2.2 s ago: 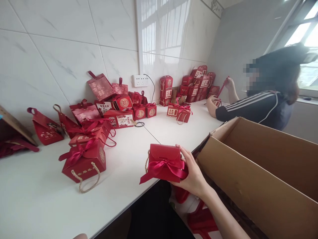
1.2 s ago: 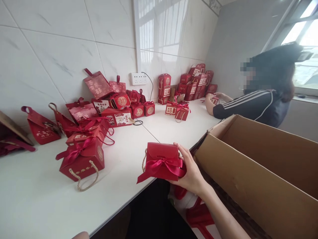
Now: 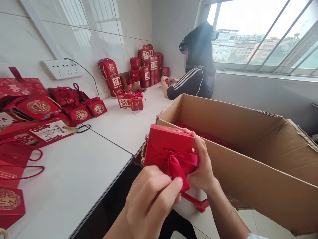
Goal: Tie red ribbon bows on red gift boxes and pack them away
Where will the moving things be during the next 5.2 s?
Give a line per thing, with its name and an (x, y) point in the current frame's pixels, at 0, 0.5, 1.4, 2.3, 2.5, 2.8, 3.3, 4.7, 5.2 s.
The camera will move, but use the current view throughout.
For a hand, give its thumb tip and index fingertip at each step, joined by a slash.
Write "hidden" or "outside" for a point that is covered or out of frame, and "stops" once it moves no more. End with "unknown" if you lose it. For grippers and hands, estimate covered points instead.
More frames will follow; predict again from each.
red gift box with bow and rope handles: (169, 151) (174, 156) (178, 160) (232, 124) (230, 116) (226, 114) (216, 135) hidden hidden
left hand: (173, 180)/(183, 179) (185, 199)/(194, 194) (182, 194)/(186, 189) (184, 129)/(183, 129) (183, 130)/(183, 129) (183, 130)/(183, 129) (184, 131)/(183, 129) (184, 131)/(184, 129) (160, 139)/(157, 125)
right hand: (171, 167)/(193, 133) (176, 174)/(205, 138) (181, 175)/(210, 141) (253, 119)/(235, 123) (251, 111)/(237, 114) (247, 107)/(230, 112) (219, 135)/(220, 129) unknown

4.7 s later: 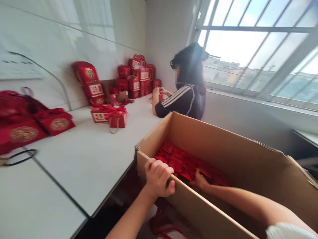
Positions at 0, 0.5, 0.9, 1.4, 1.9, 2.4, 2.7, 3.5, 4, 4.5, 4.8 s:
left hand: (173, 178)/(173, 171) (133, 200)/(130, 174) unknown

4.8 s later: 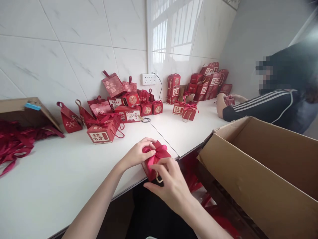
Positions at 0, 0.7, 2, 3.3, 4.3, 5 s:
red gift box with gold emblem and rope handles: (156, 161) (155, 160) (157, 163) (148, 167) (147, 164) (141, 161)
red satin ribbon: (156, 153) (155, 152) (157, 154) (148, 149) (146, 153) (137, 158)
left hand: (155, 152)/(155, 154) (156, 152)/(156, 150) (149, 148)/(140, 159) (105, 121)/(99, 132) (152, 156)/(142, 153) (142, 155)/(134, 157)
right hand: (151, 176)/(153, 167) (151, 169)/(154, 156) (156, 135)/(168, 146) (190, 115)/(187, 119) (150, 142)/(144, 145) (140, 148)/(137, 151)

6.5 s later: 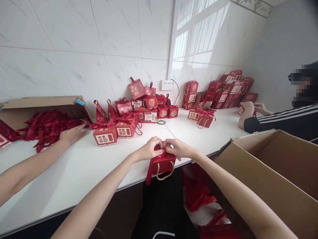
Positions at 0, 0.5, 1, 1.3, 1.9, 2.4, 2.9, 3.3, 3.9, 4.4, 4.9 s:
red satin ribbon: (157, 153) (159, 154) (159, 153) (159, 152) (151, 141) (156, 140) (162, 143) (162, 143) (161, 145) (172, 146) (161, 143)
left hand: (164, 152)/(162, 151) (166, 153)/(161, 153) (161, 146)/(160, 147) (157, 143)/(158, 145) (133, 125)/(137, 130) (128, 121)/(134, 127) (134, 135)/(136, 137) (133, 133)/(132, 125) (131, 136)/(129, 138) (155, 143)/(151, 151) (142, 119)/(142, 122)
right hand: (167, 149)/(165, 150) (169, 152)/(169, 151) (165, 153)/(166, 149) (165, 148)/(168, 152) (168, 149)/(169, 149) (176, 133)/(178, 136) (198, 128)/(197, 132) (198, 132)/(200, 131) (198, 134)/(196, 135) (195, 127)/(190, 128) (199, 116)/(187, 121)

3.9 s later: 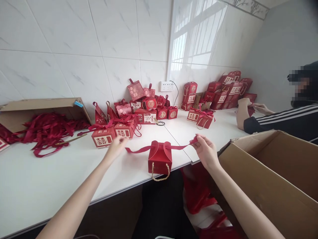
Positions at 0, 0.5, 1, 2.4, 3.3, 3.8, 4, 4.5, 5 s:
red gift box with gold emblem and rope handles: (160, 158) (160, 158) (157, 160) (149, 168) (153, 162) (131, 167) (131, 168) (133, 167) (138, 164)
red satin ribbon: (160, 146) (171, 148) (160, 145) (153, 145) (156, 130) (130, 133) (129, 132) (135, 122) (137, 113)
left hand: (131, 137)/(128, 140) (154, 145)/(150, 152) (141, 120)/(141, 123) (140, 112)/(140, 112) (138, 109)/(136, 107) (120, 110)/(121, 105) (117, 107)/(118, 102) (135, 109)/(136, 106) (139, 106)/(139, 108)
right hand: (198, 135)/(196, 136) (194, 128)/(189, 129) (198, 117)/(186, 122) (167, 114)/(164, 117) (159, 102)/(159, 96) (129, 104)/(135, 108) (133, 100)/(136, 102) (135, 101)/(138, 102) (144, 99)/(146, 94)

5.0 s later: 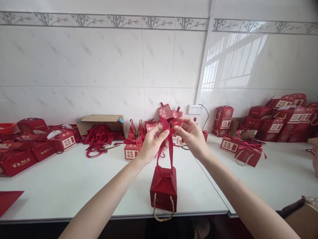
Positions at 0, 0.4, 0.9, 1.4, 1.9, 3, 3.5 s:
red satin ribbon: (167, 136) (167, 145) (167, 145) (163, 142) (170, 148) (167, 177) (168, 179)
left hand: (170, 130)/(170, 131) (172, 129)/(170, 134) (171, 136)/(169, 140) (165, 138)/(165, 140) (155, 143)/(153, 145) (141, 168)/(139, 155) (157, 179)/(149, 188)
right hand: (175, 125)/(177, 120) (170, 161)/(171, 159) (165, 149)/(170, 151) (171, 142)/(165, 143) (184, 141)/(188, 138) (206, 189)/(207, 184) (179, 177)/(182, 188)

